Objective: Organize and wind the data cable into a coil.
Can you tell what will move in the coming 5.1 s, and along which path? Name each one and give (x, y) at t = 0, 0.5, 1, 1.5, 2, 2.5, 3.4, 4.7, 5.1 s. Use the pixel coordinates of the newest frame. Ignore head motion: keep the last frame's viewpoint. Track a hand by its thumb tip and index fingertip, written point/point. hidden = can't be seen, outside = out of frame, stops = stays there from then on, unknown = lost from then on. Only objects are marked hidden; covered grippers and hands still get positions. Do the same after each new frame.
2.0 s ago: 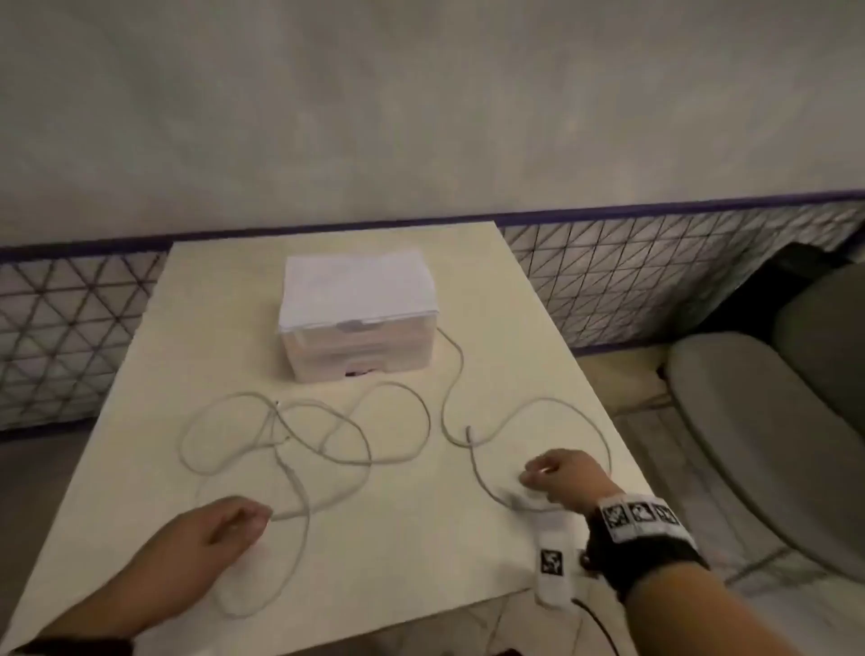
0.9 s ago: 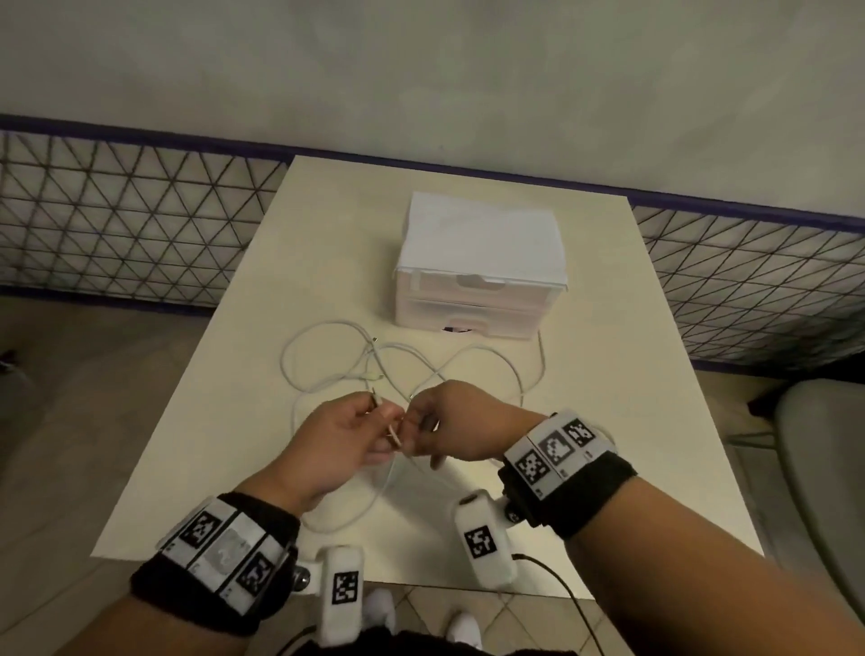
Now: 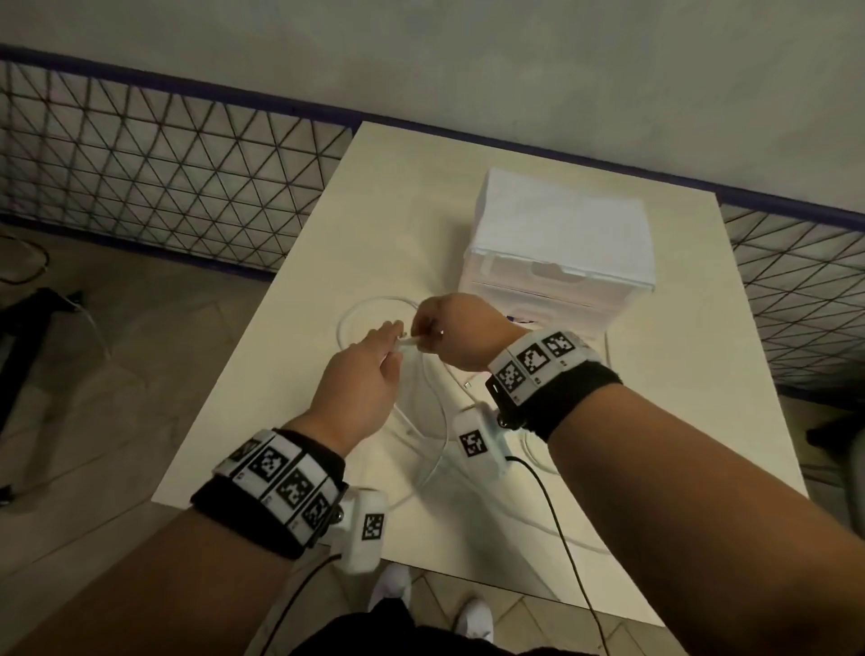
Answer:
white data cable bundle: (422, 399) (433, 395) (458, 393) (517, 406) (542, 407) (537, 412) (557, 350) (706, 276) (745, 235)
left hand: (394, 350)/(399, 321) (405, 342)/(405, 355) (449, 306)/(458, 304) (520, 285)/(549, 274) (543, 274)/(568, 299) (542, 273)/(568, 293) (595, 118)/(610, 176) (726, 235)/(739, 313) (661, 271)/(657, 330)
right hand: (420, 339)/(417, 336) (486, 379)/(471, 372) (483, 312)/(491, 301) (517, 300)/(547, 289) (535, 289)/(557, 290) (554, 274)/(544, 233) (510, 377)/(519, 392) (695, 319)/(712, 343) outside

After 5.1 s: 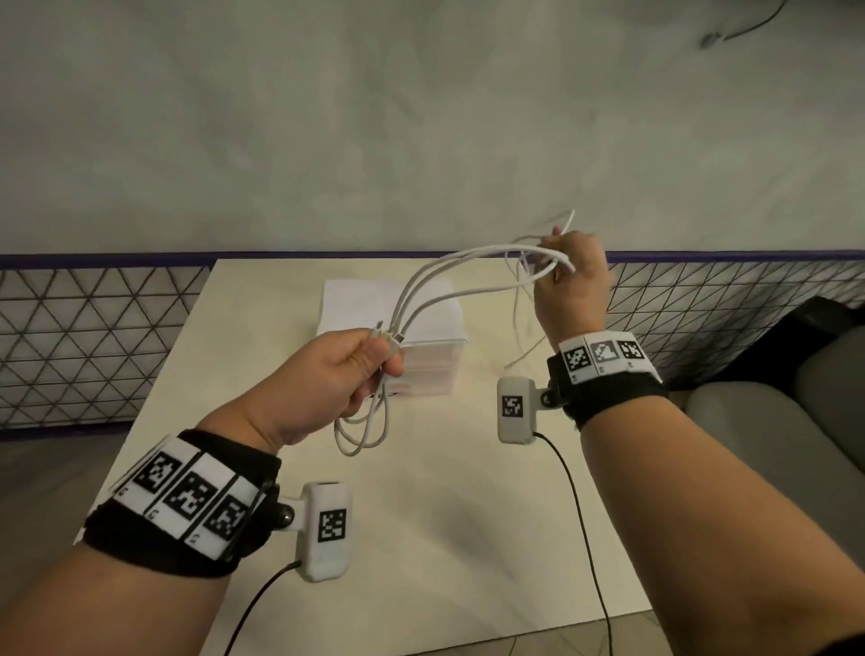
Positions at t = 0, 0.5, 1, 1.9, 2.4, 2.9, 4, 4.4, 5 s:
white data cable bundle: (426, 304) (417, 373) (383, 415) (349, 380) (348, 397) (379, 407) (362, 377) (354, 365) (384, 377)
left hand: (385, 338)/(400, 376) (385, 364)/(390, 396) (376, 352)/(383, 383) (292, 280)/(327, 298) (247, 299)/(280, 304) (372, 356)/(394, 380) (339, 339)/(361, 365) (301, 322)/(333, 343) (371, 348)/(401, 362)
right hand: (539, 254)/(537, 245) (517, 449)/(487, 420) (408, 372)/(374, 336) (355, 400)/(345, 421) (397, 406)/(404, 423) (398, 394)/(392, 396) (410, 377)/(413, 368) (413, 380)/(403, 371) (388, 353)/(392, 352)

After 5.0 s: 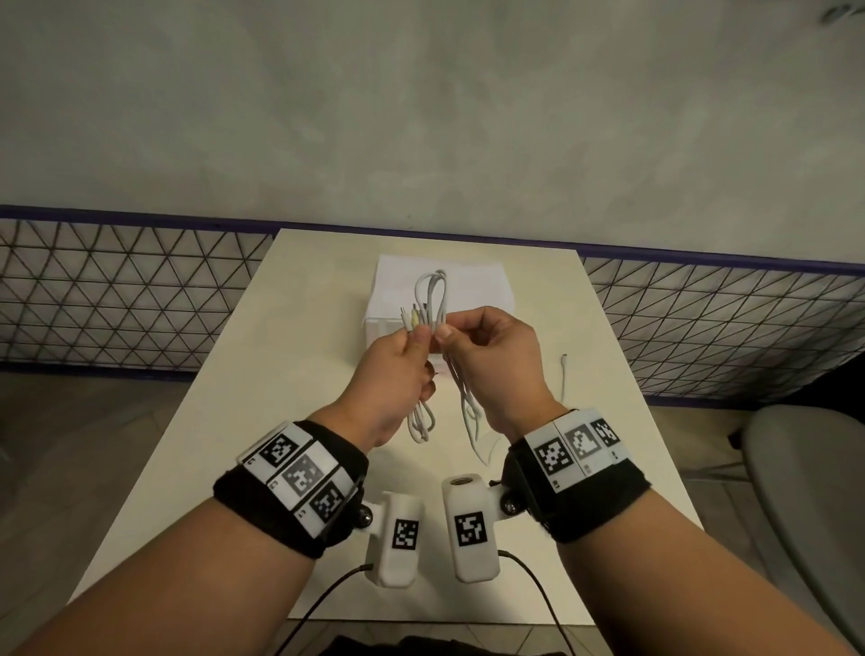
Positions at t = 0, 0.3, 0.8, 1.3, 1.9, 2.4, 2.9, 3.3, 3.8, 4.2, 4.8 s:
white data cable bundle: (432, 352) (438, 352) (404, 327) (364, 304) (378, 306) (342, 292) (421, 330) (432, 348) (435, 350) (415, 332) (430, 324)
left hand: (423, 322)/(451, 339) (436, 328)/(458, 346) (389, 285)/(411, 297) (340, 269)/(359, 266) (366, 279)/(366, 271) (332, 267)/(336, 263) (414, 307)/(434, 309) (416, 311)/(447, 332) (432, 315)/(456, 346) (414, 315)/(428, 335) (425, 296)/(446, 310)
right hand: (439, 328)/(443, 327) (438, 318)/(443, 322) (428, 327)/(414, 340) (443, 358)/(428, 368) (449, 341)/(423, 324) (457, 375)/(445, 382) (428, 341)/(426, 338) (437, 326)/(431, 317) (448, 320)/(440, 302) (450, 332)/(462, 320) (447, 307)/(446, 323)

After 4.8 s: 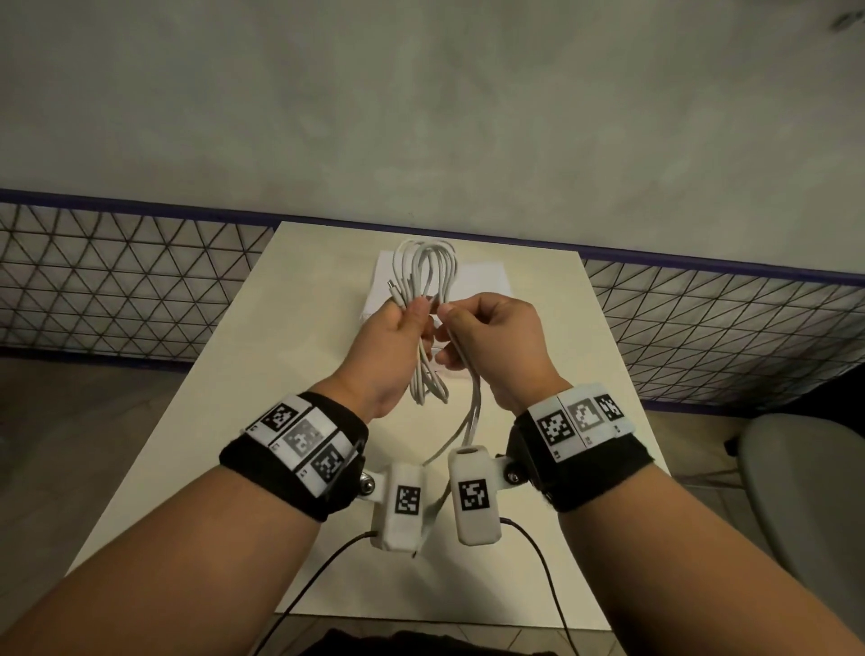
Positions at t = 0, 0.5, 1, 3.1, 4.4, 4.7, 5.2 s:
white data cable bundle: (427, 322) (434, 336) (452, 362) (366, 333) (425, 335) (419, 348) (454, 381)
left hand: (422, 294)/(443, 308) (432, 311)/(455, 327) (469, 345)/(482, 359) (372, 329)/(371, 324) (435, 323)/(445, 329) (428, 331)/(439, 333) (478, 385)/(485, 364)
right hand: (444, 306)/(443, 322) (437, 328)/(464, 296) (470, 333)/(462, 304) (439, 392)/(421, 377) (427, 354)/(458, 356) (456, 334)/(472, 318) (445, 334)/(461, 312)

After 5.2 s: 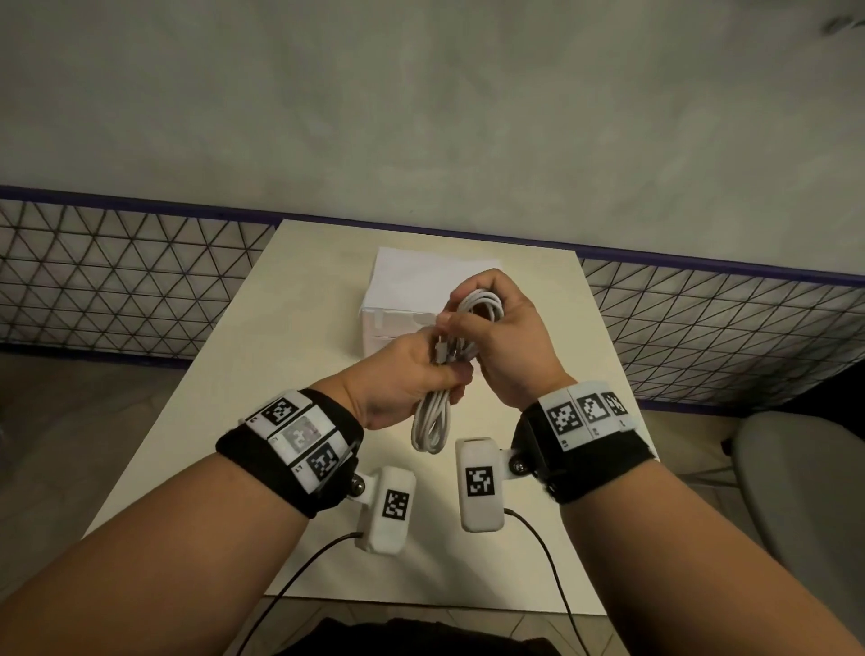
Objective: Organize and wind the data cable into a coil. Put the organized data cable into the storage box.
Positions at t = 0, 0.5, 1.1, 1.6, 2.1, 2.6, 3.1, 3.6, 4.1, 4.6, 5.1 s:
white data cable bundle: (449, 368) (436, 355) (451, 332) (431, 348) (437, 360) (435, 346) (440, 357) (486, 381) (522, 369) (521, 361) (437, 343)
translucent plastic drawer: (441, 347) (441, 347) (441, 347) (441, 347) (441, 347) (441, 347) (441, 347) (441, 347) (426, 349) (425, 361) (424, 362)
left hand: (472, 371)/(478, 352) (451, 343)/(473, 332) (472, 319)/(460, 297) (408, 264)/(423, 256) (406, 264)/(420, 282) (434, 276)/(422, 247) (456, 303)/(429, 287) (401, 296)/(441, 310) (424, 345)/(436, 352) (431, 349)/(434, 372) (423, 394)/(422, 388)
right hand: (440, 322)/(455, 300) (451, 356)/(491, 266) (440, 388)/(435, 385) (418, 398)/(421, 393) (416, 366)/(428, 379) (411, 366)/(420, 377) (421, 376)/(423, 380) (465, 382)/(463, 385) (505, 365)/(503, 368) (504, 360)/(502, 366) (450, 351)/(445, 354)

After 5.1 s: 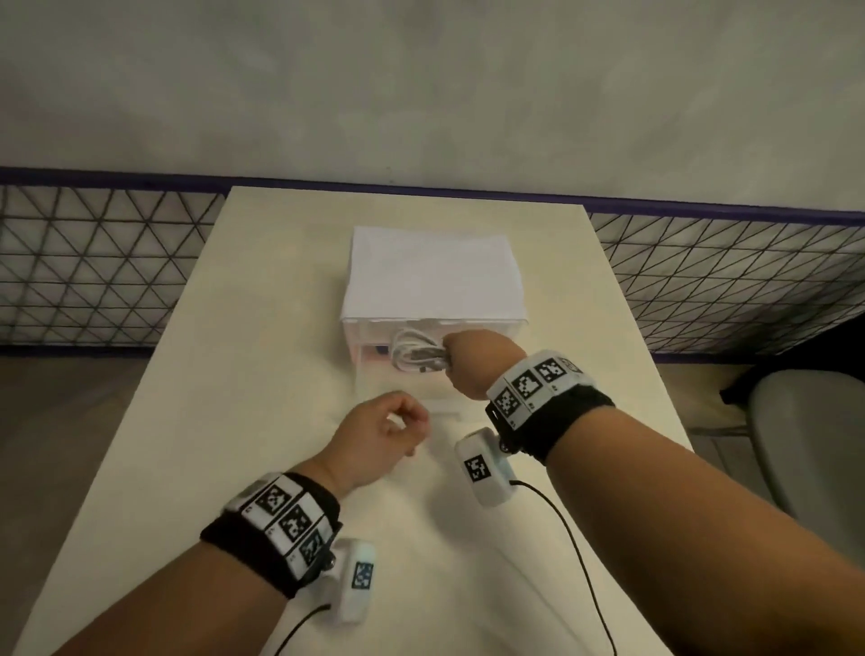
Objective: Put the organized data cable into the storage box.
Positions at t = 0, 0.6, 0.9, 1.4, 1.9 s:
white data cable bundle: (439, 354) (425, 373) (429, 375) (433, 371) (425, 352)
translucent plastic drawer: (426, 384) (431, 385) (431, 385) (431, 385) (429, 360)
left hand: (428, 426)/(426, 419) (436, 418)/(425, 364) (445, 419)/(425, 362) (422, 418)/(427, 403) (411, 403)/(410, 388)
right hand: (456, 363)/(450, 366) (427, 390)/(436, 372) (437, 386)/(439, 364) (461, 395)/(460, 396) (484, 369)/(466, 366)

